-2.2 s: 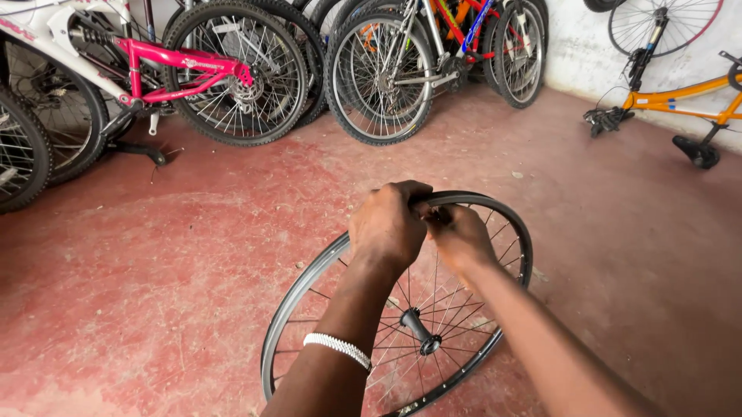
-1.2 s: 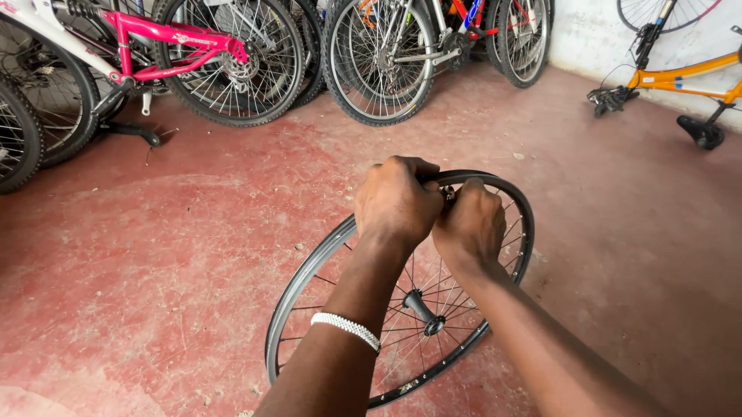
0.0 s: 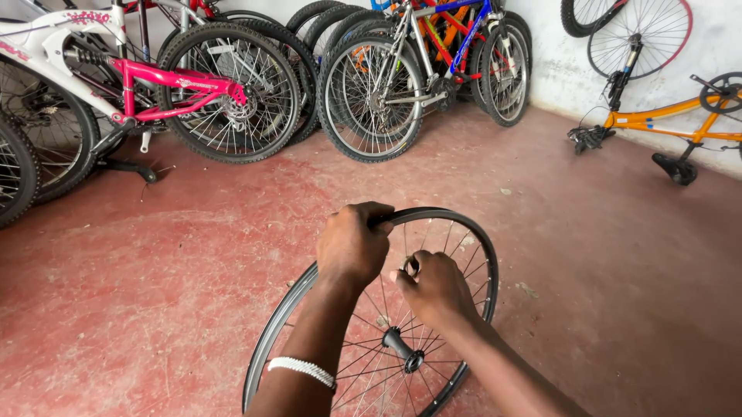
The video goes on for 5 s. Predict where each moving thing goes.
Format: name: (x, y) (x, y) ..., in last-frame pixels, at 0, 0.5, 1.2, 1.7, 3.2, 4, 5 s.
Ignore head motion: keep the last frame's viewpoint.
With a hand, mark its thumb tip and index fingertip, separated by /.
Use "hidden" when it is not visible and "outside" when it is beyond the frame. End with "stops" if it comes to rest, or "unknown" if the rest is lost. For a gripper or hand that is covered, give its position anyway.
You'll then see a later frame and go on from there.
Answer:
small round metal spoke wrench: (412, 266) (430, 239) (435, 235) (451, 237) (448, 242) (445, 261) (451, 245)
left hand: (386, 229)/(394, 217) (386, 231)/(398, 218) (386, 232)/(398, 219) (404, 236)/(415, 223) (396, 241)/(406, 226) (376, 230)/(383, 217) (367, 234)/(379, 219)
right hand: (402, 275)/(415, 273) (431, 246)/(429, 238) (438, 237)/(430, 235) (435, 234)/(452, 250) (438, 242)/(453, 258) (441, 260)/(449, 266) (466, 250)/(462, 242)

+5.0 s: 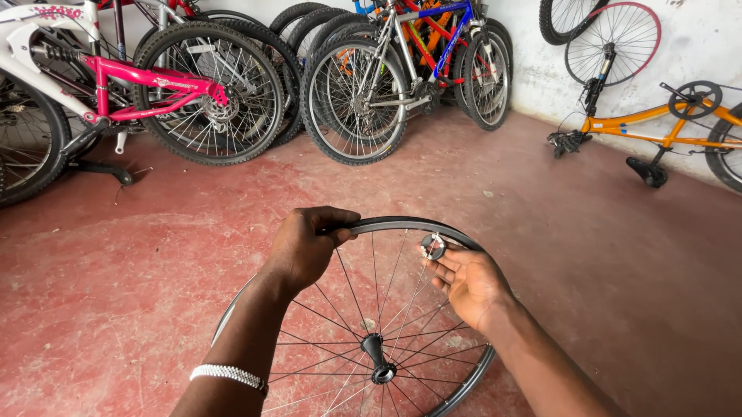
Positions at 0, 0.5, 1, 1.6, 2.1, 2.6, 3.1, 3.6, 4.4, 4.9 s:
black spoked bicycle wheel without tire: (376, 356) (375, 352) (375, 354) (380, 356) (377, 358) (380, 359) (403, 347) (402, 348) (399, 341) (402, 338)
small round metal spoke wrench: (432, 247) (427, 242) (431, 244) (429, 251) (425, 253) (447, 245) hidden hidden (370, 257) (399, 249)
left hand: (346, 236)/(358, 221) (340, 233)/(354, 220) (350, 240)/(360, 225) (360, 242)/(368, 226) (349, 241)/(357, 225) (363, 243)/(369, 228) (378, 248)/(382, 242) (369, 252)/(372, 239) (370, 238)/(375, 229) (372, 235)/(378, 227)
right hand: (447, 251)/(443, 243) (441, 246)/(426, 240) (425, 239)/(429, 252) (434, 243)/(425, 246) (424, 244)/(422, 245) (435, 247)/(447, 255) (389, 242)/(385, 255) (375, 274)/(377, 244) (366, 273)/(370, 256) (392, 265)/(402, 243)

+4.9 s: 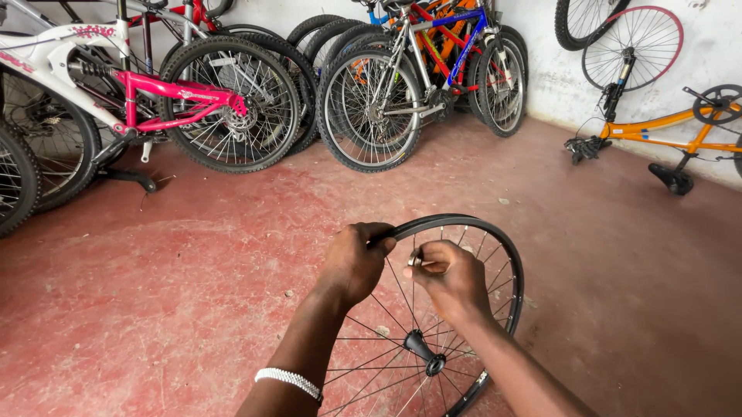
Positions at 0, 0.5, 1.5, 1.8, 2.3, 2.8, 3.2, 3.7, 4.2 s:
black spoked bicycle wheel without tire: (421, 349) (420, 349) (431, 357) (431, 360) (428, 358) (429, 360) (423, 354) (427, 359) (421, 360)
small round metal spoke wrench: (416, 258) (413, 244) hidden hidden (441, 248) (432, 249) (425, 250) (431, 254) (425, 256)
left hand: (391, 245)/(396, 236) (392, 245)/(397, 237) (417, 256)/(418, 243) (416, 259)/(416, 243) (417, 259)/(418, 243) (419, 259)/(419, 248) (406, 255)/(408, 243) (412, 257)/(416, 243) (404, 255)/(409, 246)
right hand: (409, 274)/(419, 253) (404, 262)/(417, 239) (429, 252)/(425, 244) (417, 260)/(412, 258) (422, 258)/(440, 258) (434, 257)/(442, 260) (428, 266)/(426, 245) (412, 260)/(421, 264) (423, 269)/(426, 249)

